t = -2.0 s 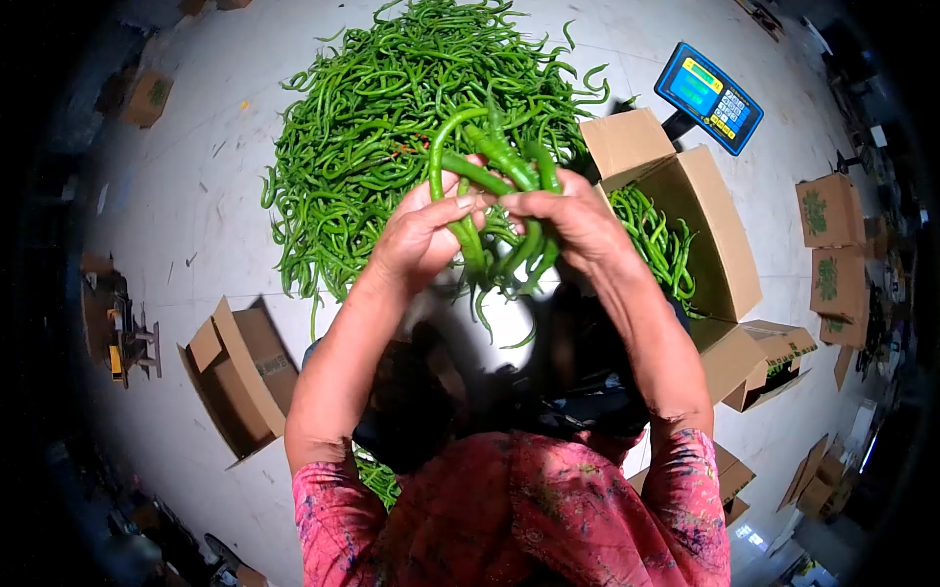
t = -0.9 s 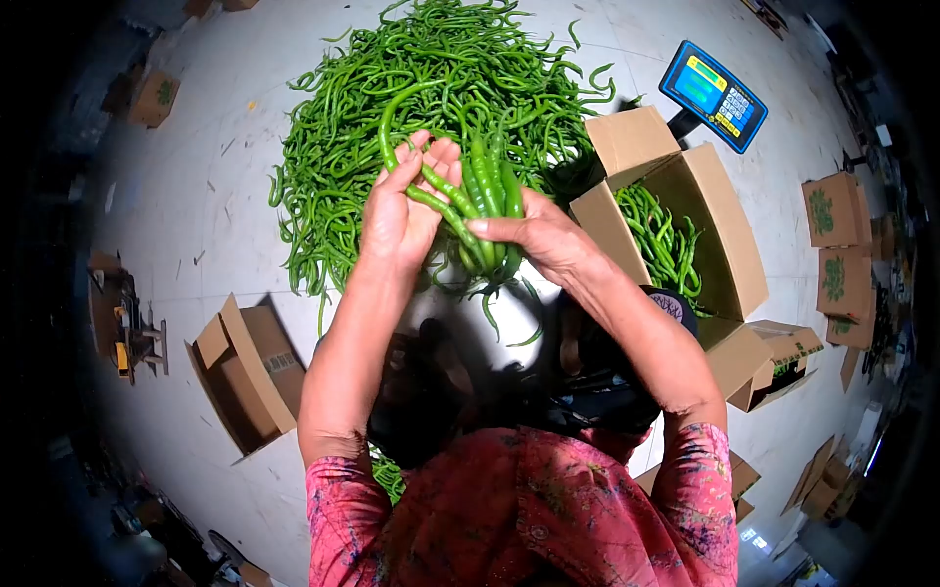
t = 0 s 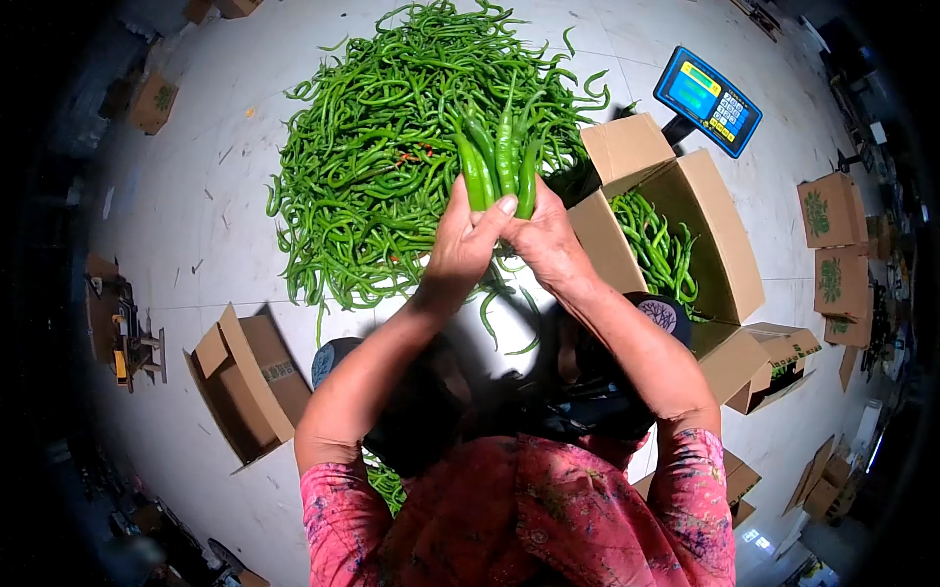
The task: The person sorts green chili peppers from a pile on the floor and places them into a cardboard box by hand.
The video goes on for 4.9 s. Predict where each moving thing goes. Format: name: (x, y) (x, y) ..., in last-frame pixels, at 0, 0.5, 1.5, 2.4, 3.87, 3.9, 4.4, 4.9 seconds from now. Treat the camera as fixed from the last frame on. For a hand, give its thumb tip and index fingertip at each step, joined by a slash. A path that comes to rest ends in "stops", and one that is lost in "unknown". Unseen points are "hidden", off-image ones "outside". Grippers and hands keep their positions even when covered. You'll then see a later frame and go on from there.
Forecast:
bunch of green chili peppers: (496, 169) (475, 162) (471, 191) (508, 217) (478, 222) (480, 224) (488, 232) (494, 239)
left hand: (508, 196)/(505, 161) (497, 184)/(513, 182) (457, 179)/(468, 133) (500, 198)/(505, 168) (475, 182)/(477, 151) (475, 183)/(477, 151) (480, 188)/(491, 158) (491, 201)/(500, 164)
right hand: (478, 212)/(483, 171) (479, 213)/(482, 176) (566, 177)/(534, 198) (508, 224)/(496, 201) (504, 213)/(498, 239) (503, 214)/(499, 240) (501, 242)/(487, 237) (494, 261)/(490, 256)

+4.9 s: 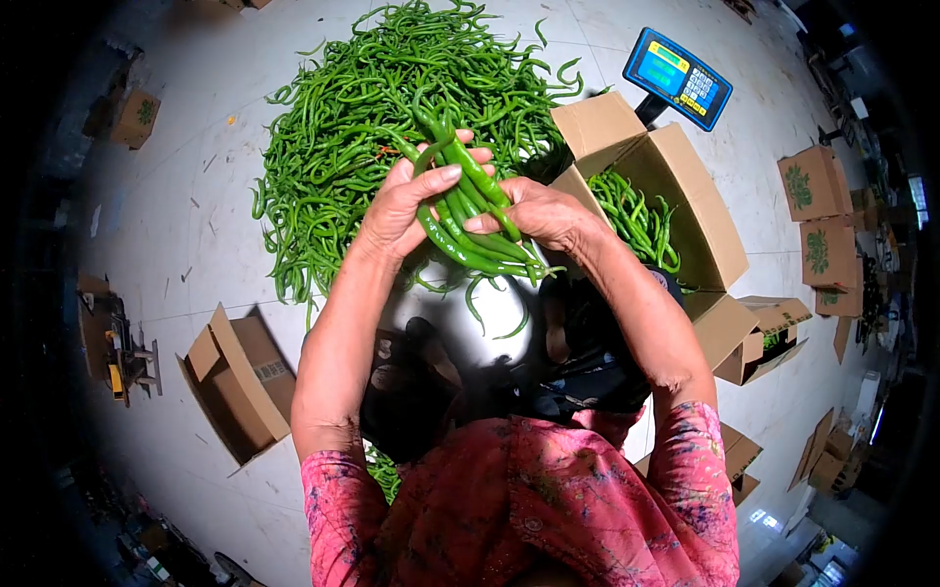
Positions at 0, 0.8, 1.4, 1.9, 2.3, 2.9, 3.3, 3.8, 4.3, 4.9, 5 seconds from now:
bunch of green chili peppers: (467, 205) (449, 153) (705, 180) (670, 204) hidden hidden hidden hidden hidden hidden hidden
left hand: (460, 167)/(469, 137) (422, 114)/(418, 98) (678, 185)/(712, 158) (586, 238)/(593, 214) (450, 289)/(457, 273) (474, 288)/(466, 284) (477, 299)/(475, 287) (482, 235)/(482, 227) (475, 213)/(475, 203) (484, 245)/(482, 242) (488, 249)/(486, 246)
right hand: (469, 228)/(465, 225) (490, 332)/(490, 320) (511, 323)/(512, 301) (512, 314)/(512, 308) (617, 190)/(618, 168) (589, 219)/(585, 185) (584, 222)/(579, 187) (580, 230)/(575, 197) (587, 241)/(577, 201) (581, 246)/(573, 208) (580, 245)/(571, 207)

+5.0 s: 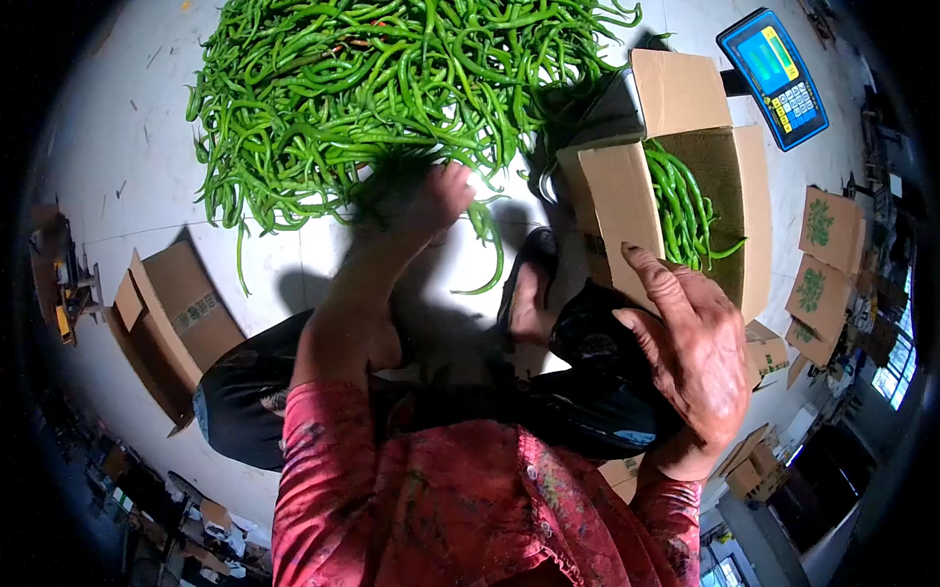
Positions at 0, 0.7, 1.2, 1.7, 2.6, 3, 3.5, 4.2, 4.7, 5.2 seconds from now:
bunch of green chili peppers: (477, 217) (469, 215) (445, 208) (460, 237) (439, 234) (430, 215) (645, 247) (745, 259) (740, 257) (748, 271)
left hand: (468, 196)/(467, 192) (487, 265)/(488, 253) (432, 216)/(412, 198) (435, 253)/(433, 240) (417, 242)/(410, 222) (432, 230)/(417, 210) (622, 296)/(602, 223) (397, 238)/(386, 219) (385, 223)/(367, 217) (475, 255)/(473, 244)
right hand: (629, 317)/(640, 253) (634, 321)/(644, 257) (621, 312)/(633, 249) (618, 312)/(627, 249) (629, 326)/(637, 267) (613, 321)/(618, 265) (604, 331)/(624, 239) (779, 252)/(774, 222) (780, 257)/(778, 226) (790, 273)/(783, 225)

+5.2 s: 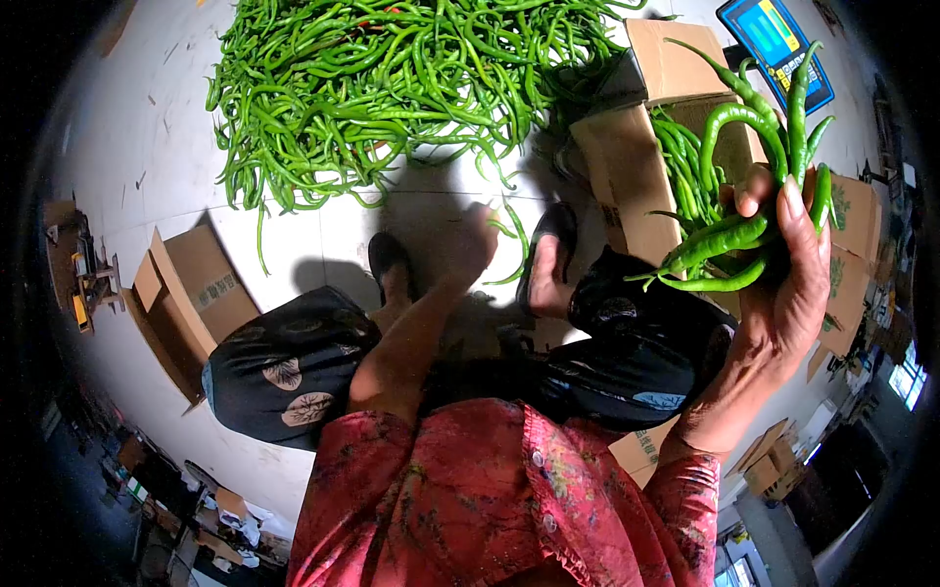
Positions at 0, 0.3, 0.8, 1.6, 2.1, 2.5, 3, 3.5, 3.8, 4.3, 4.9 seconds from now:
bunch of green chili peppers: (752, 194) (758, 198) (768, 206) (772, 210) (634, 325) (772, 216) (706, 180) (665, 166) (662, 184) (597, 155) (599, 145)
long curved green chili pepper: (523, 247) (527, 251) (521, 236) (611, 96) (895, 392) hidden hidden hidden hidden hidden hidden
left hand: (493, 229)/(490, 219) (514, 232)/(522, 220) (489, 236)/(489, 230) (515, 75)/(528, 47) (861, 292)/(880, 261) (856, 186)/(828, 109) (643, 237)/(639, 140) (612, 209)/(603, 127) (490, 90)/(502, 67) (595, 180)/(575, 122) (590, 192)/(573, 147)
right hand: (792, 188)/(780, 150) (793, 200)/(779, 144) (812, 212)/(800, 159) (796, 180)/(791, 144) (666, 308)/(627, 213) (817, 234)/(778, 111) (722, 203)/(691, 104) (671, 160)/(650, 91) (720, 136)/(695, 82) (611, 125)/(594, 77) (592, 119)/(594, 88)

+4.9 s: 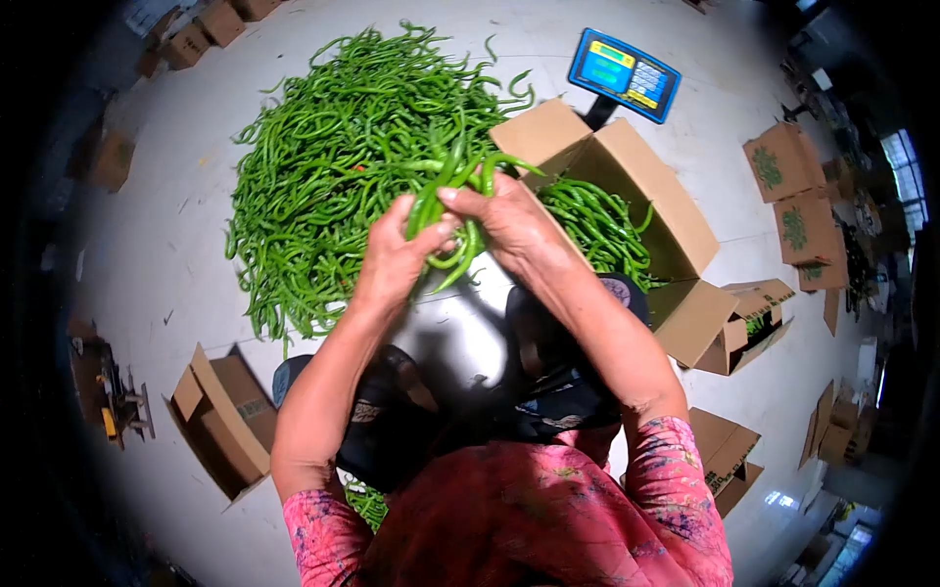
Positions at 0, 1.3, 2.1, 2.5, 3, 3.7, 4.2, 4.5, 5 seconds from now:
bunch of green chili peppers: (452, 203) (482, 217) (536, 176) (478, 192) (406, 201) (404, 196) (368, 204) (365, 216) (381, 202)
small handful of green chili peppers: (423, 210) (542, 61) (669, 211) hidden hidden hidden hidden hidden hidden
left hand: (452, 222)/(446, 210) (506, 105)/(512, 73) (604, 118)/(607, 100) (418, 192)/(424, 181) (396, 194)/(408, 195) (399, 190)/(409, 182) (313, 166)/(339, 153) (315, 175)/(334, 152) (367, 186)/(368, 158)
right hand: (441, 192)/(443, 180) (472, 185)/(472, 174) (496, 169)/(487, 161) (475, 165)/(460, 157) (415, 227)/(404, 197) (442, 197)/(438, 168) (420, 291)/(412, 273) (400, 261)/(390, 216) (439, 210)/(430, 190)

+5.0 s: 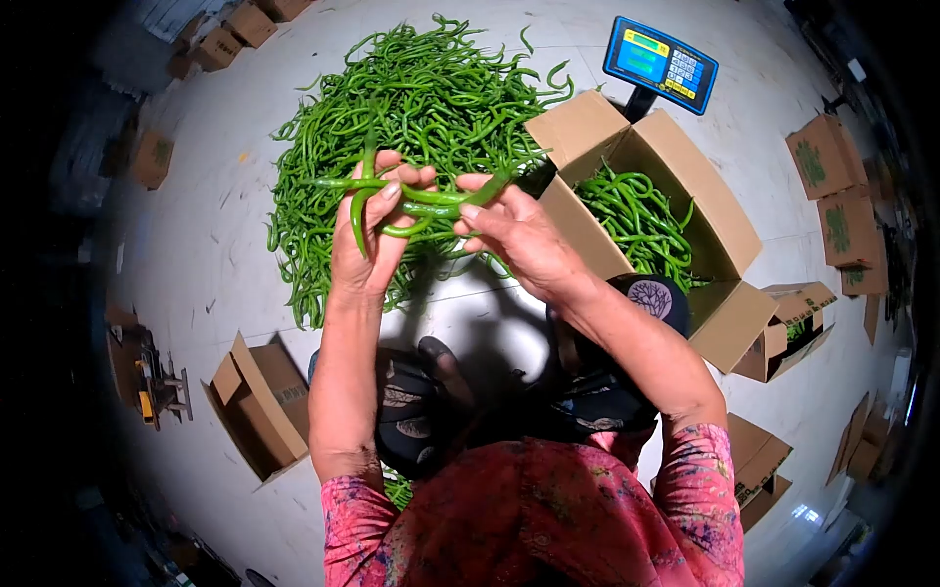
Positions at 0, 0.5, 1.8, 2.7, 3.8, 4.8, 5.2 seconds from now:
bunch of green chili peppers: (408, 200) (537, 140) (644, 193) hidden hidden hidden hidden
left hand: (392, 184)/(394, 156) (550, 125)/(541, 100) (626, 222)/(631, 211) (669, 238)/(677, 227) (704, 234)/(707, 223) (653, 238)/(663, 237) (694, 251)/(697, 243)
right hand: (467, 207)/(460, 187) (472, 325)/(475, 313) (482, 363)/(480, 359) (479, 401)/(468, 387) (459, 381)/(450, 365) (492, 393)/(476, 373) (492, 395)/(483, 376)

